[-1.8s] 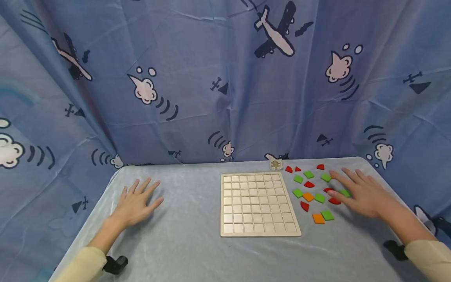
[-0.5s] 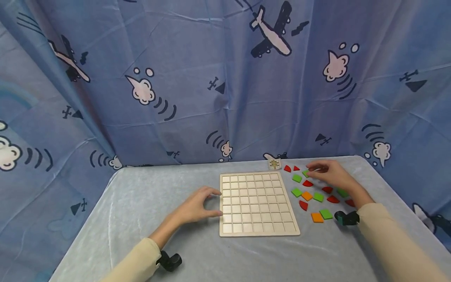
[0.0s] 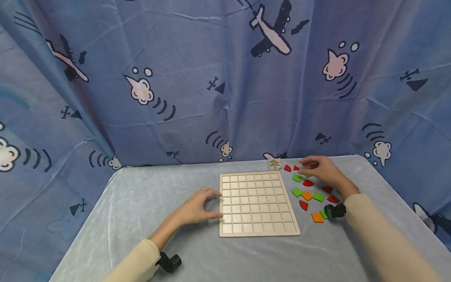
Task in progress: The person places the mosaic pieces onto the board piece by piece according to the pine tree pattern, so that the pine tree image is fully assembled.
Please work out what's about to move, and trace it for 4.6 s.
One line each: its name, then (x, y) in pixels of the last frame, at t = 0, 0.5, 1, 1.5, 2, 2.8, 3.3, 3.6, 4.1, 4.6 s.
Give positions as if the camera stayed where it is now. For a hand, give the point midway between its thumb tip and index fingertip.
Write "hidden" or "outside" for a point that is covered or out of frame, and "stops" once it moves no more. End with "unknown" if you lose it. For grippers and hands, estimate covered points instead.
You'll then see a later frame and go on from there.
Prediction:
small red triangle piece: (296, 168) (296, 168) (296, 168) (296, 167) (297, 166) (298, 166) (288, 171) (282, 176) (269, 177) (257, 176)
right hand: (305, 167) (301, 166) (300, 167) (300, 168) (301, 169) (304, 167) (296, 170) (290, 173) (276, 176) (265, 175)

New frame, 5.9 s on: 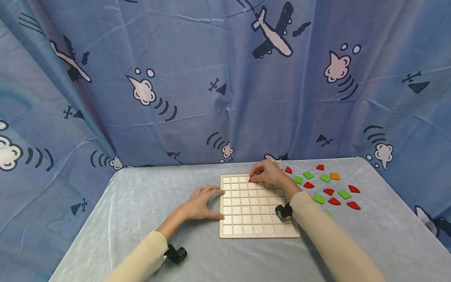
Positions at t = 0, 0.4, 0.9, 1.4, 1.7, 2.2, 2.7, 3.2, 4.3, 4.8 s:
right hand: (258, 178) (258, 177) (262, 173) (272, 169) (281, 168) (298, 169) (311, 178) (312, 184) (313, 184) (313, 179)

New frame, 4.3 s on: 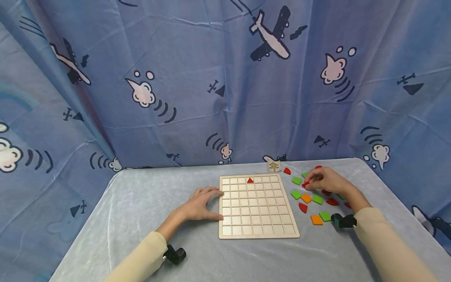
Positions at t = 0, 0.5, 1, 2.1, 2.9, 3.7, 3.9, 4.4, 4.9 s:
red quarter-circle piece: (307, 185) (306, 179) (295, 176) (276, 179) (257, 181) (245, 185) stops
right hand: (311, 185) (311, 180) (302, 177) (282, 178) (263, 179) (253, 181) stops

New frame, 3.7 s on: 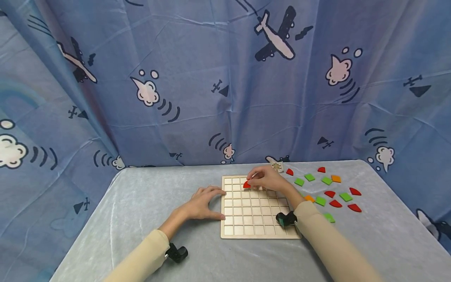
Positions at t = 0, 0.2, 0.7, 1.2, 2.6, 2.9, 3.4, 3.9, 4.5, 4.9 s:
right hand: (255, 181) (255, 182) (255, 183) (254, 184) (261, 180) (273, 176) (292, 173) (299, 170) (294, 169) (293, 171)

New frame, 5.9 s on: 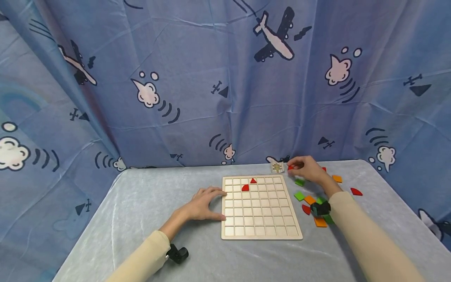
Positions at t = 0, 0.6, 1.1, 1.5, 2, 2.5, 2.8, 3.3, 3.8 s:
red quarter-circle piece: (291, 167) (291, 171) (289, 173) (279, 176) (267, 180) (262, 186) stops
right hand: (295, 169) (295, 172) (294, 174) (285, 175) (273, 178) (268, 183) (267, 184) (267, 184) (274, 183)

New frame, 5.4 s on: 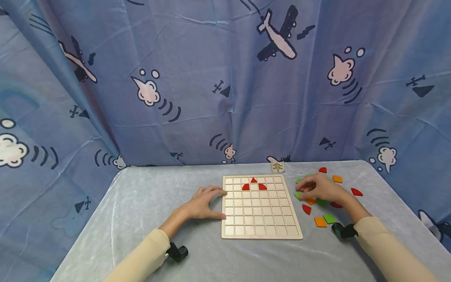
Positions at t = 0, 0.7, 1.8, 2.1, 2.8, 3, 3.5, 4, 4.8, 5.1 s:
green square piece: (299, 195) (300, 194) (297, 190) (291, 189) (281, 186) (277, 184) (268, 186) (260, 186) (255, 186) (254, 186)
right hand: (304, 193) (305, 195) (305, 189) (301, 187) (289, 183) (286, 181) (275, 181) (268, 183) (263, 183) (261, 184)

